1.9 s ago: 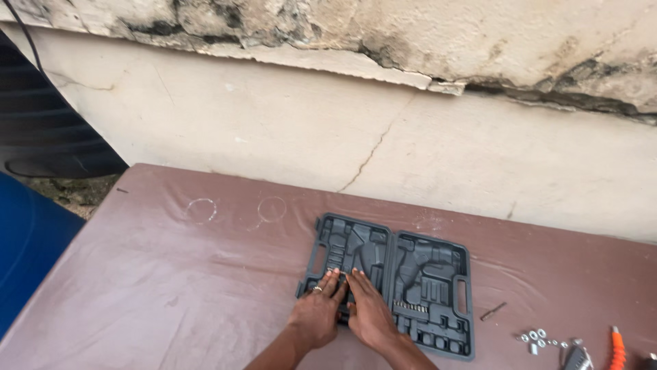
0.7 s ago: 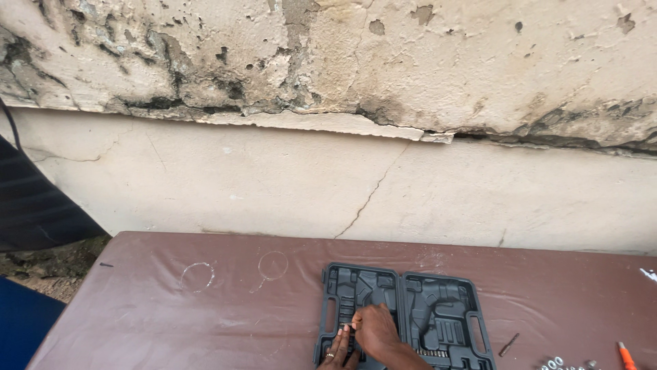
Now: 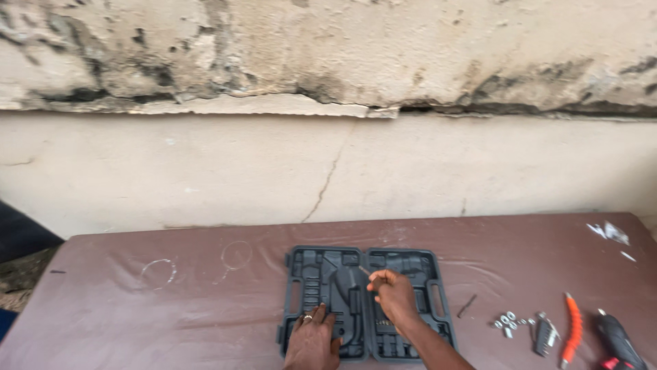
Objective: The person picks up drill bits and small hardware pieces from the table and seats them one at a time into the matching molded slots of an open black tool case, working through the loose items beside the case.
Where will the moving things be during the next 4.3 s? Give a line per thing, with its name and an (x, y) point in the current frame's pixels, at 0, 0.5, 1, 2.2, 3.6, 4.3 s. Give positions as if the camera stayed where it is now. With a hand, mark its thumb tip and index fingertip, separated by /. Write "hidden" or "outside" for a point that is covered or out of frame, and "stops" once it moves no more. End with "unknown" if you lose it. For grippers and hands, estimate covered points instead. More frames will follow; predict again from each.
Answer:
thin metal drill bit: (365, 272) (473, 287) (546, 329) (529, 339) stops
left hand: (338, 346)/(330, 313) (408, 340)/(405, 310) (460, 360)/(462, 327) (317, 352)/(320, 323) (310, 356)/(306, 310) (314, 357)/(309, 308)
right hand: (373, 278)/(369, 279) (473, 296)/(467, 297) (543, 332)/(539, 334) (368, 326)/(365, 320) (315, 349)/(326, 339) (323, 325)/(327, 326)

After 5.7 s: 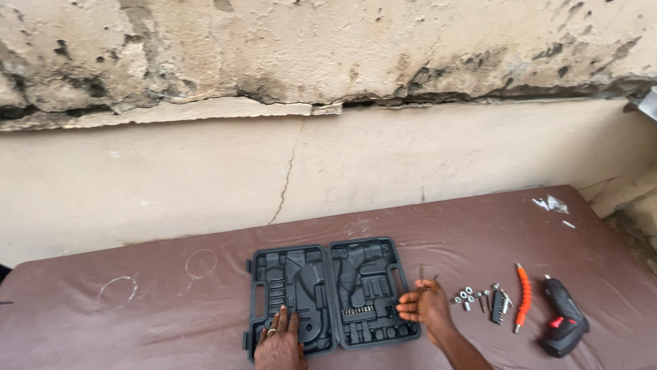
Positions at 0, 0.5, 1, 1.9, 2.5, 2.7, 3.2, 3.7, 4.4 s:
black molded tool case: (331, 297) (331, 297) (331, 297) (331, 297) (312, 292) stops
thin metal drill bit: (422, 273) (492, 292) (480, 301) (481, 306) stops
black holder strip of screwdriver bits: (358, 312) (358, 312) (358, 312) (358, 312) (358, 312) (358, 312) (334, 312) stops
left hand: (300, 350)/(293, 312) (321, 346)/(318, 308) (314, 346)/(315, 310) (309, 343)/(314, 310) (288, 335)/(294, 306) (296, 338)/(298, 307) (309, 327)/(310, 300) (312, 329)/(312, 300) (320, 332)/(323, 313)
right hand: (421, 288)/(415, 281) (490, 293)/(481, 298) (475, 301)/(475, 305) (388, 284)/(387, 273) (352, 324)/(353, 303) (354, 324)/(353, 306) (350, 309)/(351, 300) (338, 311)/(349, 305) (347, 332)/(349, 317)

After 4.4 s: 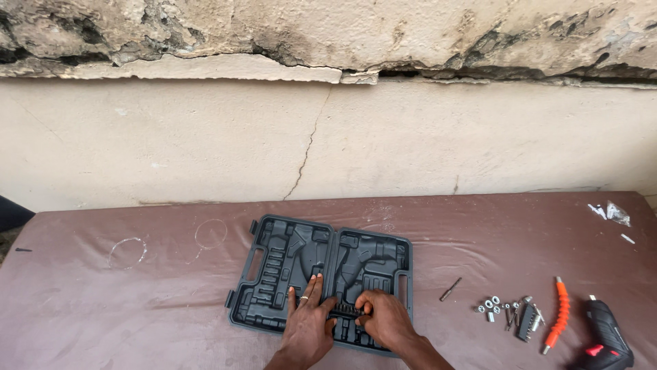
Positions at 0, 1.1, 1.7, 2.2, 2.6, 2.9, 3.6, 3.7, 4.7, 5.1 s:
black holder strip of screwdriver bits: (348, 310) (355, 294) (362, 295) (373, 307) (362, 313) (358, 322) (363, 315) (362, 315) (354, 314) (362, 305)
left hand: (330, 323)/(335, 303) (338, 287)/(347, 282) (352, 293)/(357, 292) (369, 302)/(369, 297) (365, 303)/(367, 297) (362, 307)/(365, 301) (367, 301)/(370, 296) (366, 302)/(370, 296) (363, 299)/(367, 316) (371, 293)/(368, 317)
right hand: (358, 326)/(362, 311) (368, 293)/(373, 296) (376, 299)/(379, 297) (392, 305)/(390, 308) (371, 310)/(369, 305) (370, 308)/(367, 314) (381, 301)/(377, 305) (382, 300)/(378, 306) (378, 300)/(377, 309) (380, 303)/(389, 317)

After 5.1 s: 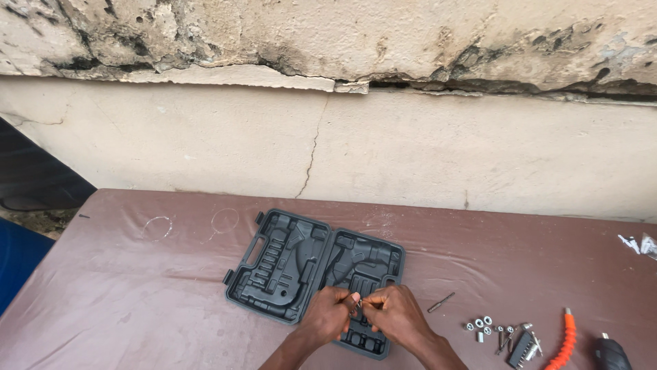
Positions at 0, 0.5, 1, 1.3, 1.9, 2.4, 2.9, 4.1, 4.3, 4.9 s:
black holder strip of screwdriver bits: (355, 309) (356, 307) (356, 310) (357, 313) (352, 307) (337, 293) (309, 293) (303, 294) (288, 290) (290, 291)
short silver screwdriver bit: hidden hidden hidden hidden (358, 309) (385, 294) (374, 293) (348, 290) (336, 285) (321, 288)
left hand: (358, 294)/(352, 318) (357, 289)/(351, 307) (361, 299)/(351, 313) (362, 304)/(351, 321) (353, 304)/(352, 315) (341, 285)/(343, 300) (318, 298)/(318, 300) (314, 299)/(311, 296) (297, 292)/(290, 281) (299, 293)/(295, 294)
right hand: (366, 306)/(373, 321) (363, 296)/(359, 301) (363, 305)/(364, 316) (362, 314)/(361, 318) (360, 309)/(358, 308) (385, 298)/(389, 297) (375, 299)/(379, 302) (348, 295)/(352, 298) (341, 289)/(342, 297) (331, 293)/(329, 300)

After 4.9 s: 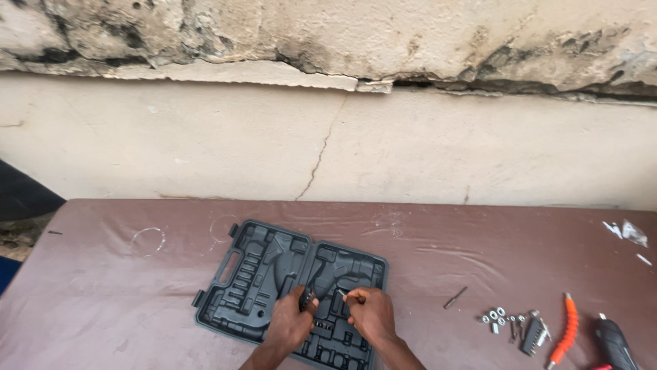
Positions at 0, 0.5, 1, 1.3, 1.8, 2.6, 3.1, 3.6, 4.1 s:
black holder strip of screwdriver bits: (306, 298) (307, 288) (312, 289) (319, 289) (323, 294) (340, 294) (342, 309) stops
short silver screwdriver bit: (342, 293) (344, 293) (360, 274) (363, 272) (356, 271) stops
left hand: (316, 299)/(311, 300) (316, 291)/(313, 286) (319, 294)/(312, 282) (328, 297)/(321, 285) (332, 301)/(323, 287) (345, 306)/(339, 287) (346, 299)/(345, 290) (342, 296)/(342, 292) (342, 292)/(344, 289)
right hand: (347, 296)/(345, 303) (352, 296)/(350, 301) (366, 273)/(364, 276) (371, 273)/(367, 277) (372, 277)/(366, 277) (345, 294)/(344, 299) (348, 300)/(350, 303) (352, 303)/(350, 302) (355, 302)/(353, 298)

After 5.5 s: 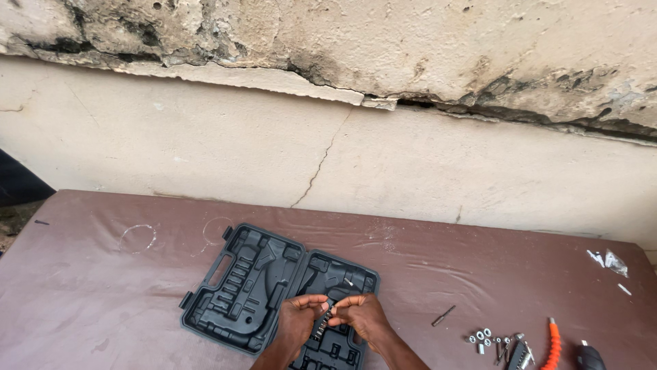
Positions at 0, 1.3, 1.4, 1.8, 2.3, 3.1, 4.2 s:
right hand: (334, 310)/(333, 311) (353, 292)/(351, 297) (356, 290)/(353, 294) (354, 289)/(349, 293) (360, 292)/(354, 290) (327, 312)/(326, 317) (336, 306)/(333, 313)

